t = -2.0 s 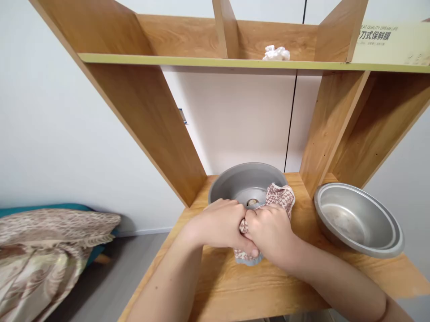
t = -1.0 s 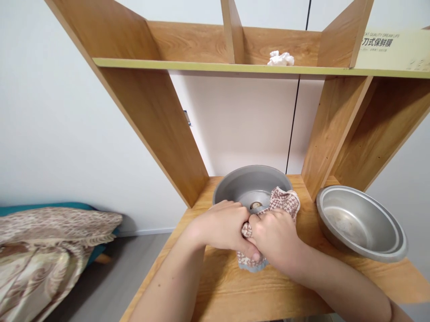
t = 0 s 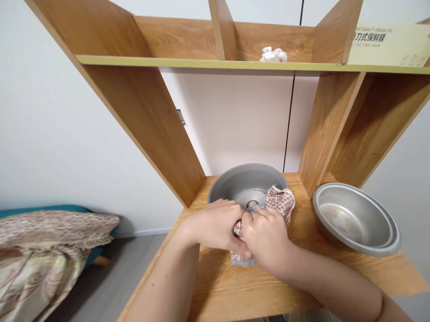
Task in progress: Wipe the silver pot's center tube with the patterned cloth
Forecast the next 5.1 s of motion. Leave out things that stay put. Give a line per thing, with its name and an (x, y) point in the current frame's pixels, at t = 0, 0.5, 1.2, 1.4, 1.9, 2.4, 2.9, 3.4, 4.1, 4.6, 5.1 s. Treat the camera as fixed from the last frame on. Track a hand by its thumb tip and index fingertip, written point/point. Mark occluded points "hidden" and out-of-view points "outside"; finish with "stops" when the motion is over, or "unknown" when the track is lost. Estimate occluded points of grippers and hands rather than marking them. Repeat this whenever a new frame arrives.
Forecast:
right hand: (247, 228)/(247, 230) (242, 234)/(253, 229) (244, 234)/(254, 228) (247, 233)/(253, 229) (245, 235)/(254, 228) (248, 228)/(249, 229) (244, 237)/(250, 229) (245, 235)/(253, 228) (248, 221)/(247, 231) (246, 237)/(249, 230) (249, 231)/(249, 229)

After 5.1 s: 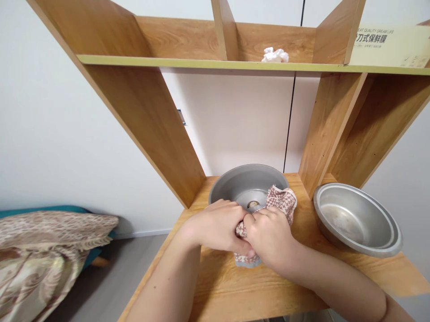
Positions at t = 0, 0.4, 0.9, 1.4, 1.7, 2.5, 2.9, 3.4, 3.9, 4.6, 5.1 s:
right hand: (250, 232)/(250, 230) (245, 237)/(257, 229) (244, 235)/(253, 229) (243, 237)/(255, 231) (245, 241)/(257, 230) (243, 238)/(253, 231) (246, 237)/(254, 230) (248, 244)/(261, 230) (246, 244)/(258, 231) (245, 237)/(253, 234) (243, 236)/(258, 233)

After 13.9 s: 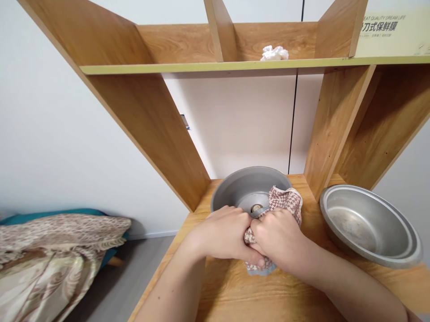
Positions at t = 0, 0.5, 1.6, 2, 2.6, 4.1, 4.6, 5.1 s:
left hand: (263, 267)/(239, 250) (263, 266)/(240, 251) (265, 267)/(239, 251) (264, 268)/(239, 252) (263, 267)/(239, 251) (263, 266)/(238, 251) (262, 261)/(242, 245) (270, 256)/(244, 243)

